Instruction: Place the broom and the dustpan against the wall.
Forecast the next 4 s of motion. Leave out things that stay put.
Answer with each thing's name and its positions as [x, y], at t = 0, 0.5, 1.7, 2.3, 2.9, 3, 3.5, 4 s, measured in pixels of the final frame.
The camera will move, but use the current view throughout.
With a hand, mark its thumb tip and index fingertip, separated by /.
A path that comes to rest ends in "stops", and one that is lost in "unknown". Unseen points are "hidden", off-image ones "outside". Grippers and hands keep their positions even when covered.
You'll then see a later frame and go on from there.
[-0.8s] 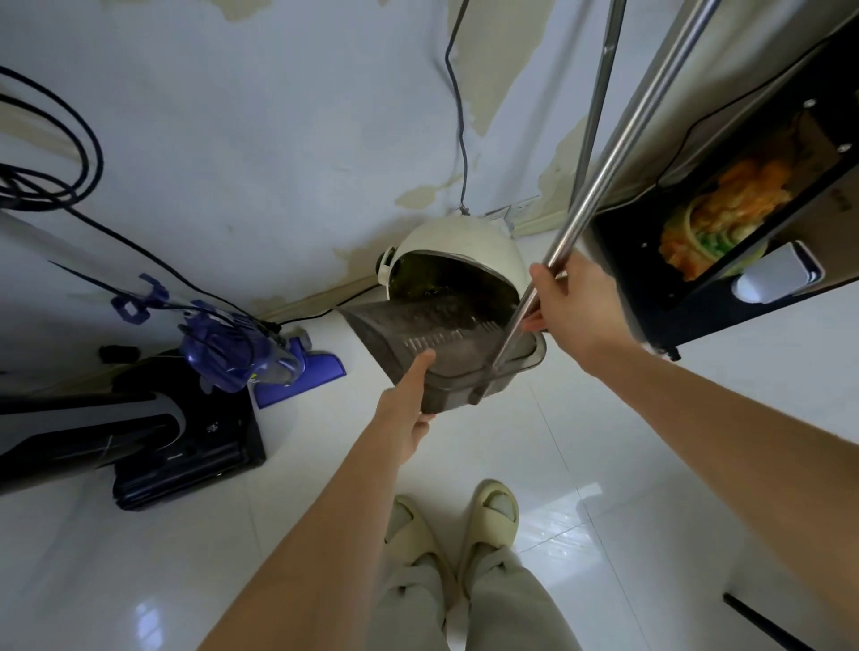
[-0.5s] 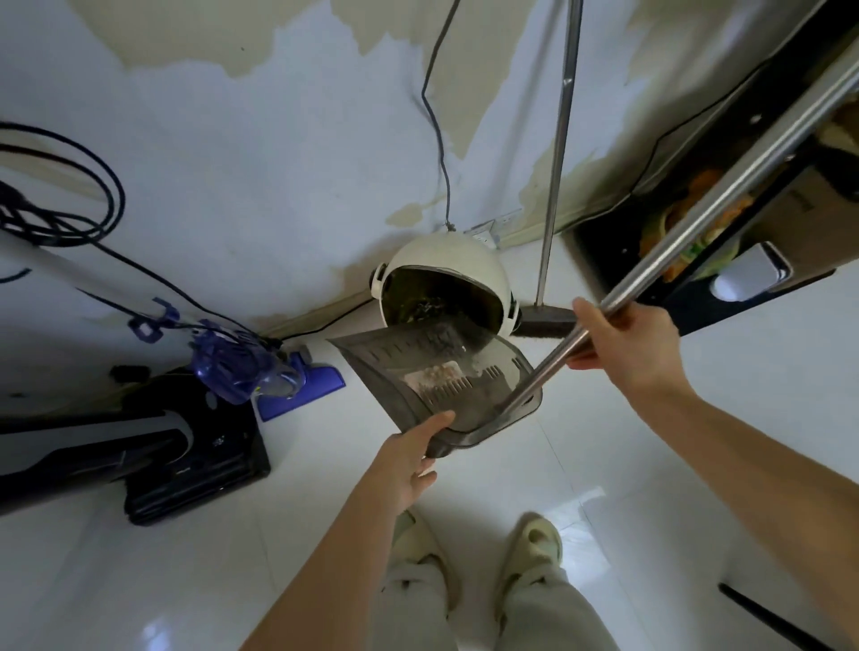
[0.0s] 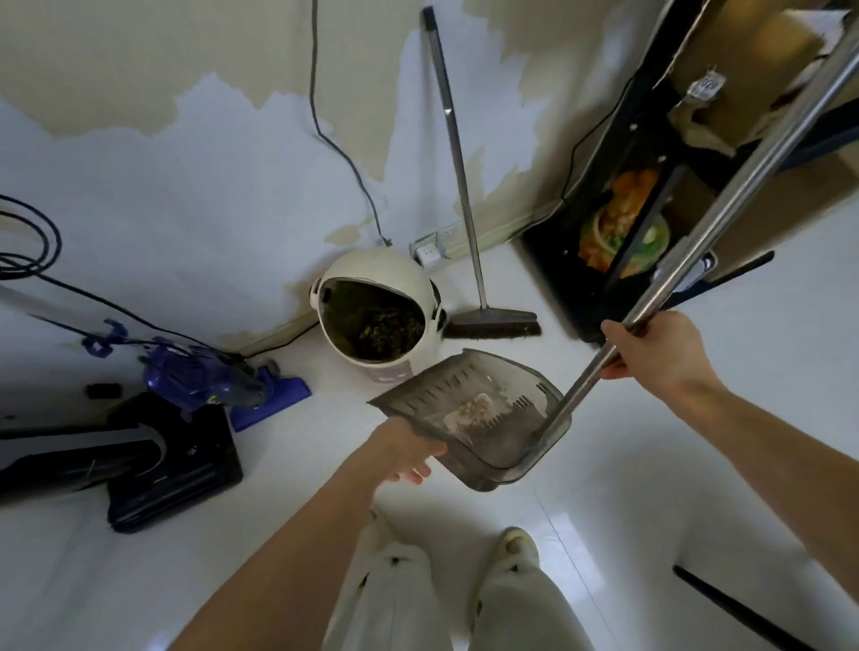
long-handled gray dustpan: [483, 419] [527, 373] [492, 323] [564, 308] [601, 302] [600, 313] [634, 342] [607, 347]
broom with metal handle: [463, 188] [463, 188] [502, 188] outside outside outside outside outside
left hand: [444, 443]/[431, 449] [493, 390]/[492, 396] [509, 207]/[505, 214] [603, 36]/[584, 83] outside outside outside unknown
right hand: [608, 322]/[606, 340] [597, 358]/[597, 368] [556, 237]/[551, 249] [610, 108]/[608, 162] outside outside outside outside

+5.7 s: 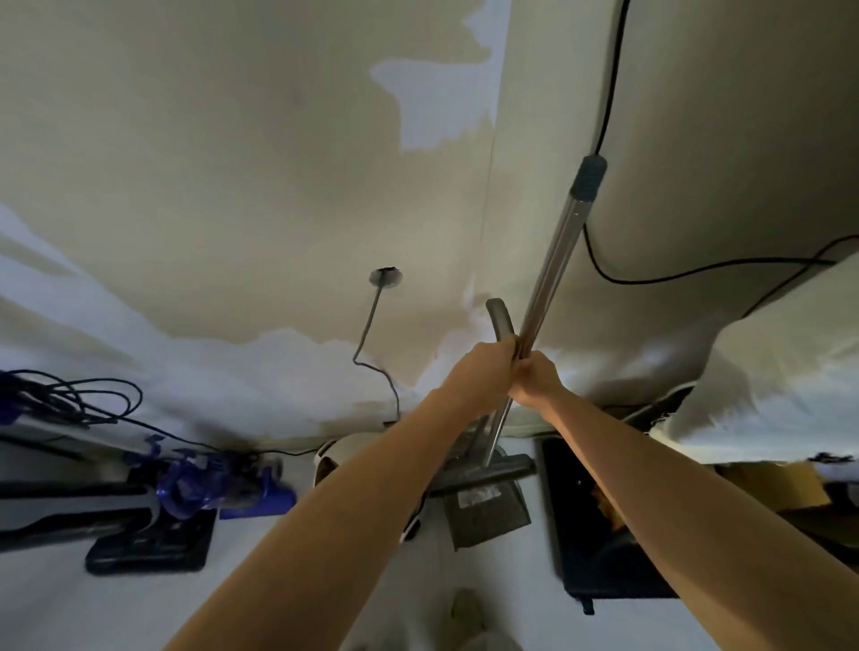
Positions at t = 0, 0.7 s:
broom with metal handle: [526, 342] [525, 378]
left hand: [522, 357]/[513, 351] [513, 396]/[511, 394]
right hand: [506, 374]/[505, 372] [514, 398]/[507, 401]

